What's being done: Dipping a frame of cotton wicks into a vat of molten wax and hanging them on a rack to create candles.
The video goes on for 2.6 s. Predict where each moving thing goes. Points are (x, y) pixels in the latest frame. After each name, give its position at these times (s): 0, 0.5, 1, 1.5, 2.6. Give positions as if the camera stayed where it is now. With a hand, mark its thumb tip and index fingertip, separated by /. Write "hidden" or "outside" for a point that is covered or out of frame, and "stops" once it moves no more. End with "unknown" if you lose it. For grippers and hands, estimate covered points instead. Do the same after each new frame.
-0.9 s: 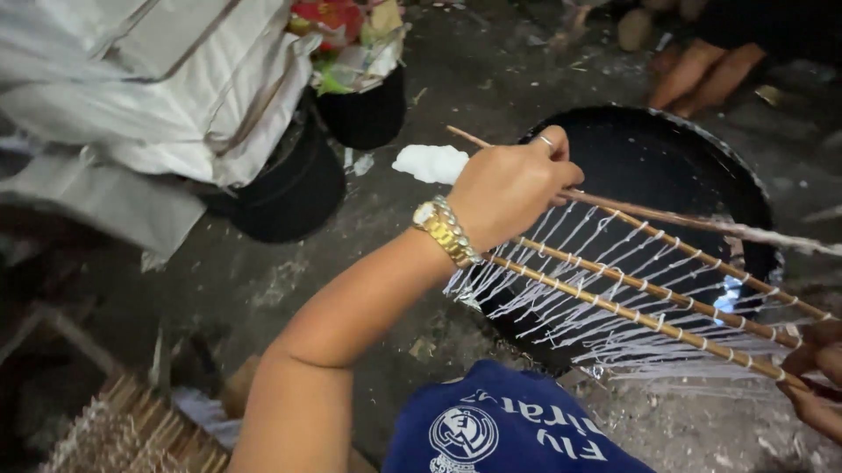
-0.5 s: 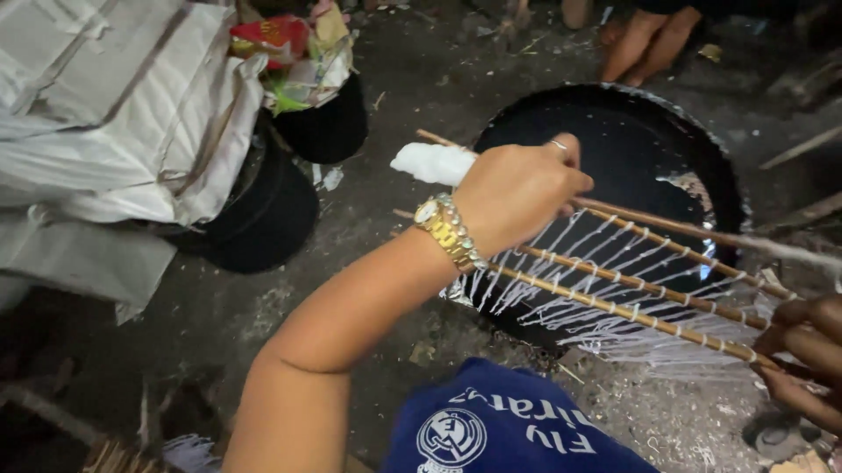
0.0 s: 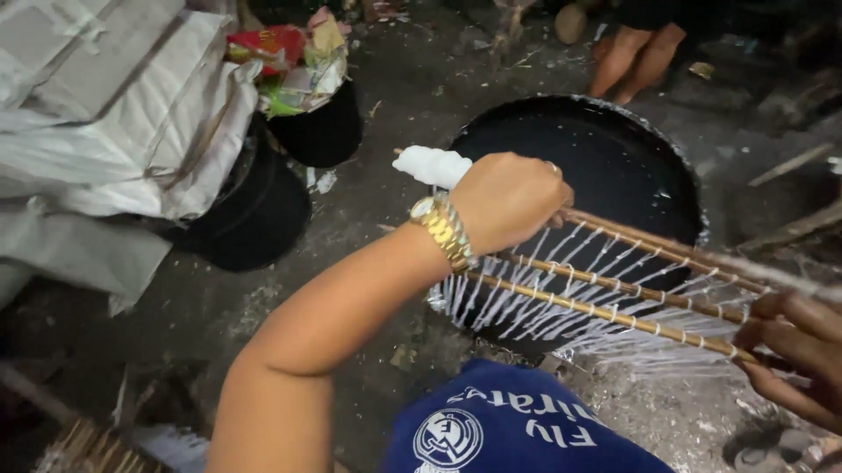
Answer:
bunch of bamboo rods with white cotton wicks: (616, 284) (619, 294) (599, 292) (609, 256) (586, 244)
wooden stick with white wax-coated ends: (631, 234) (636, 220) (613, 253) (576, 205) (554, 211)
left hand: (556, 212)/(551, 219) (552, 221)/(557, 235) (542, 220)/(539, 232) (511, 205)/(505, 216) (484, 217)/(482, 223)
right hand: (745, 364)/(741, 352) (762, 363)/(757, 349) (737, 363)/(739, 349) (738, 335)/(742, 321) (715, 312)/(719, 307)

